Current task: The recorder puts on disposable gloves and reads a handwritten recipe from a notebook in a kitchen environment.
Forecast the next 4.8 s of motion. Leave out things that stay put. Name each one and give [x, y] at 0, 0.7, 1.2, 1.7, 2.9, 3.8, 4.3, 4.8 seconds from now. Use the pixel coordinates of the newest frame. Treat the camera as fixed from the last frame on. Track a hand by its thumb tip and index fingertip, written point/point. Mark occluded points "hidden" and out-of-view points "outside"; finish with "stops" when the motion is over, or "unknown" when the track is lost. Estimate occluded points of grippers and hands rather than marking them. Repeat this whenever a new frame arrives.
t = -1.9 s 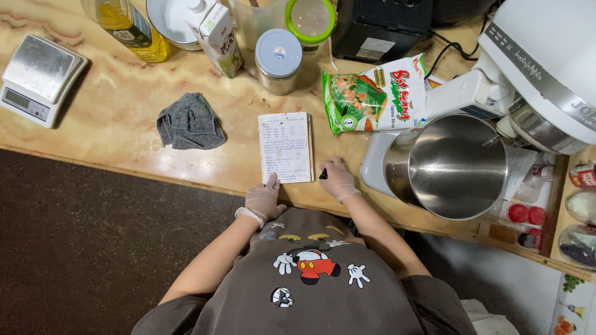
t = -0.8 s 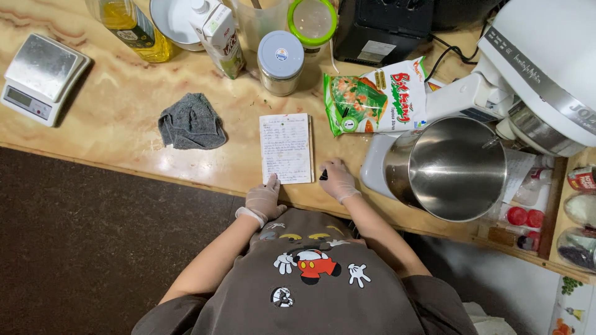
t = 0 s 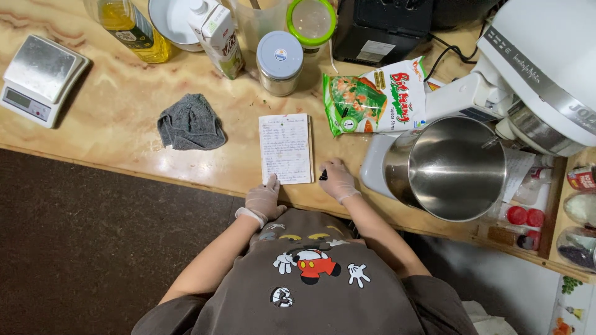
left hand: [284, 210]/[275, 179] [284, 210]/[275, 179] [284, 210]/[275, 179] [284, 210]/[275, 179] [284, 210]/[275, 179] [280, 186]/[278, 164] [279, 181]/[279, 171] [281, 184]/[278, 173]

